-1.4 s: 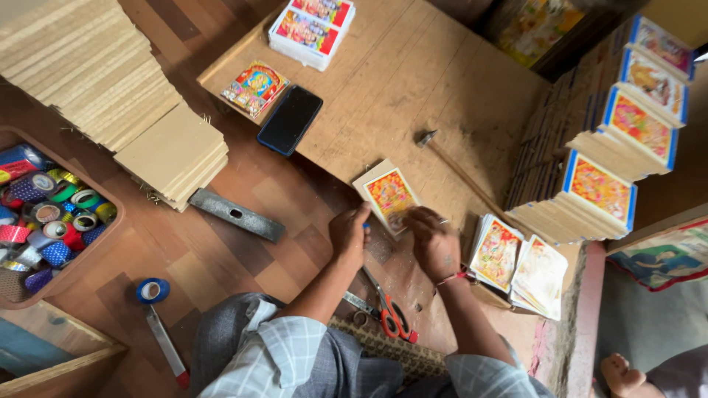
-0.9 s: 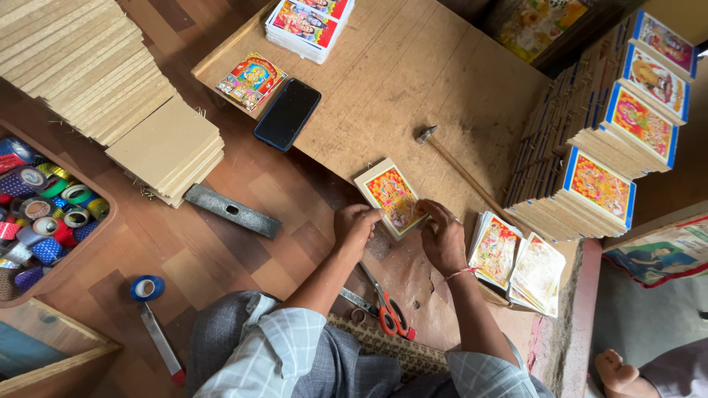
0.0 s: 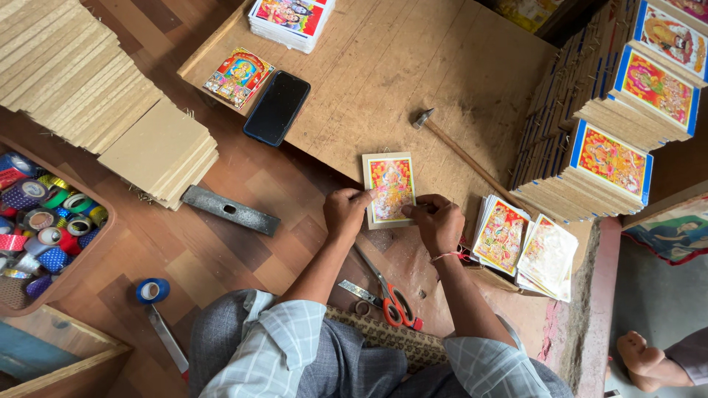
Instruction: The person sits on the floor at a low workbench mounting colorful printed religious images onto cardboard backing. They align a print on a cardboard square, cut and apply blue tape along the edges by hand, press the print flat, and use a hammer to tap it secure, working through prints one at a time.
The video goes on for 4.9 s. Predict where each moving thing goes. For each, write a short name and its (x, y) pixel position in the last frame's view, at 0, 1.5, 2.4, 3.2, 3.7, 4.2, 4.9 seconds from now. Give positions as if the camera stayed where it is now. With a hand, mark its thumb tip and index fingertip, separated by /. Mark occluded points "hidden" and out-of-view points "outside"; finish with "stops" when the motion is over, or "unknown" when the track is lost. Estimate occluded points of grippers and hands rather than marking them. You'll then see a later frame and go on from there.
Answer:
wooden-handled hammer: (470, 163) (470, 163) (470, 163) (470, 163) (470, 163) (470, 163) (458, 151)
right hand: (406, 209)/(418, 203) (404, 228)/(407, 199) (407, 227)/(408, 196) (407, 228)/(407, 196) (407, 228)/(407, 196) (406, 227)/(407, 197) (451, 143)/(454, 134)

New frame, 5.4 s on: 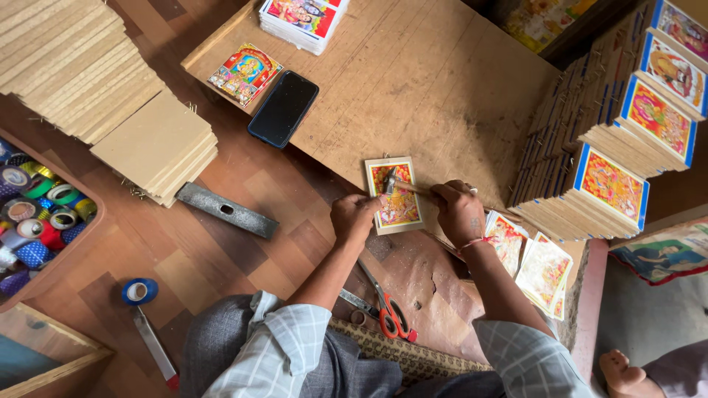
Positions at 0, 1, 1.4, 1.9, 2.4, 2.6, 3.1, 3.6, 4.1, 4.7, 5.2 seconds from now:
left hand: (382, 196)/(376, 206) (384, 220)/(377, 228) (381, 217)/(375, 230) (405, 263)/(405, 218) (407, 268)/(417, 227) (407, 271)/(421, 228) (411, 268)/(397, 238) (410, 270)/(403, 240) (410, 271)/(402, 243) (409, 269)/(398, 248) (408, 268)/(395, 250)
right hand: (435, 196)/(431, 187) (415, 234)/(416, 221) (427, 232)/(431, 220) (426, 249)/(411, 242) (418, 252)/(407, 249) (417, 254)/(409, 250) (420, 255)/(413, 248) (439, 249)/(416, 242) (428, 252)/(419, 247) (433, 248)/(415, 245) (424, 252)/(416, 249)

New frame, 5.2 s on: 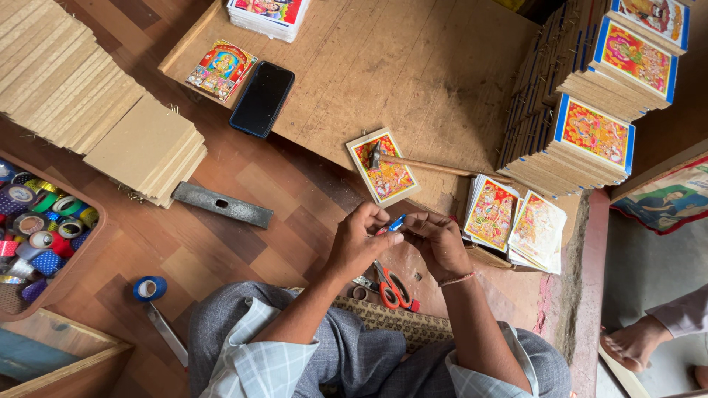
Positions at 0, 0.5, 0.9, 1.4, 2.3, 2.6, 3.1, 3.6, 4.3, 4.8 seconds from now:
small blue tape roll: (395, 223) (378, 210) hidden hidden hidden hidden hidden hidden hidden hidden
orange-handled scissors: (386, 284) (386, 284) (386, 284) (386, 284) (386, 284) (386, 284) (386, 284) (386, 284) (383, 284) (372, 297)
left hand: (399, 236)/(385, 221) (388, 209)/(371, 222) (380, 203)/(368, 211) (380, 205)/(374, 204) (380, 205)/(373, 204) (379, 206)/(374, 205) (378, 207)/(375, 208) (380, 206)/(380, 207) (381, 192)/(379, 194) (377, 198)/(379, 178)
right hand: (415, 220)/(408, 219) (422, 189)/(423, 187) (420, 187)/(422, 188) (420, 187)/(422, 189) (420, 189)/(429, 182) (420, 188)/(422, 184) (419, 185)/(421, 182) (398, 198)/(422, 187) (383, 295)/(380, 273) (360, 292)/(354, 291)

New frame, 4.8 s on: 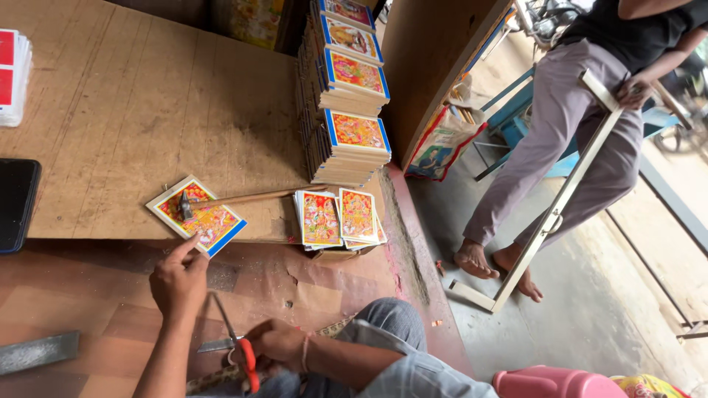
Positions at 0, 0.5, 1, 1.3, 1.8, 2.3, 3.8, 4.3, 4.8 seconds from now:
orange-handled scissors: (240, 347) (270, 323) (258, 308) (257, 302) (266, 310) (258, 321) stops
left hand: (206, 249)/(199, 229) (194, 252)/(192, 230) (194, 254)/(194, 231) (193, 255)/(195, 232) (191, 257)/(195, 233) (192, 246)/(192, 233) (188, 241)/(178, 237) (222, 252)/(204, 221) (223, 256)/(203, 217)
right hand: (223, 350)/(218, 353) (275, 323)/(267, 333) (265, 313)/(264, 326) (266, 309)/(257, 313) (267, 321)/(261, 309) (260, 299)/(253, 294) (232, 242)/(233, 209) (253, 227)/(241, 228) (237, 244)/(230, 240)

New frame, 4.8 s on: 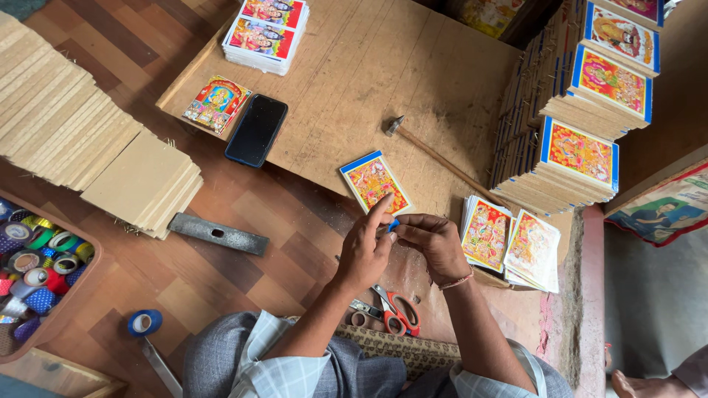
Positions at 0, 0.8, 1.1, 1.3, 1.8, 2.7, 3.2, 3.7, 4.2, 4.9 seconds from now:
small blue tape roll: (392, 226) (389, 235) (372, 230) hidden hidden hidden hidden hidden hidden hidden
metal utility knife with red end: (381, 315) (381, 315) (381, 315) (381, 315) (381, 315) (381, 315) (381, 315) (381, 315) (381, 315) (366, 297)
left hand: (389, 235)/(387, 194) (394, 237)/(380, 248) (381, 228)/(365, 243) (379, 226)/(366, 236) (377, 226)/(371, 228) (376, 226)/(371, 227) (375, 228)/(371, 230) (376, 228)/(374, 231) (372, 221)/(372, 223) (370, 216)/(370, 197)
right hand: (403, 229)/(398, 222) (402, 229)/(401, 228) (419, 207)/(419, 209) (416, 206)/(420, 207) (415, 207)/(419, 208) (415, 207)/(417, 203) (413, 207)/(417, 202) (405, 208)/(415, 204) (407, 230)/(407, 225) (363, 306)/(368, 296)

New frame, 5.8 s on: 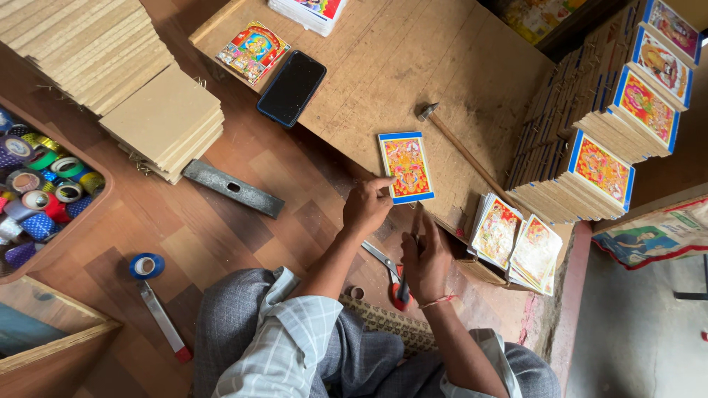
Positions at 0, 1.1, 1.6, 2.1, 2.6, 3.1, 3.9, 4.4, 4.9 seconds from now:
cardboard-backed religious print: (406, 168) (409, 170) (409, 170) (411, 167) (442, 170) (515, 207) (660, 170) stops
small blue tape roll: hidden hidden hidden hidden (378, 193) (427, 237) hidden hidden (194, 185)
metal utility knife with red end: (412, 249) (392, 226) (385, 269) stops
plain cardboard square: (159, 114) (159, 114) (159, 114) (159, 114) (159, 114) (159, 114) (159, 114) (165, 110) (187, 116)
left hand: (388, 197)/(394, 179) (385, 196)/(393, 180) (393, 189)/(394, 180) (391, 177)/(388, 177) (391, 168)/(389, 180) (447, 222)/(447, 226) (397, 163)/(394, 163) (165, 141)/(145, 143) (193, 137)/(202, 160)
right hand: (407, 238)/(416, 217) (390, 237)/(385, 215) (393, 230)/(396, 224) (389, 201)/(417, 184) (412, 207)/(450, 180) (461, 246)/(508, 208) (506, 209)/(524, 193) (410, 228)/(417, 212) (413, 226)/(421, 212)

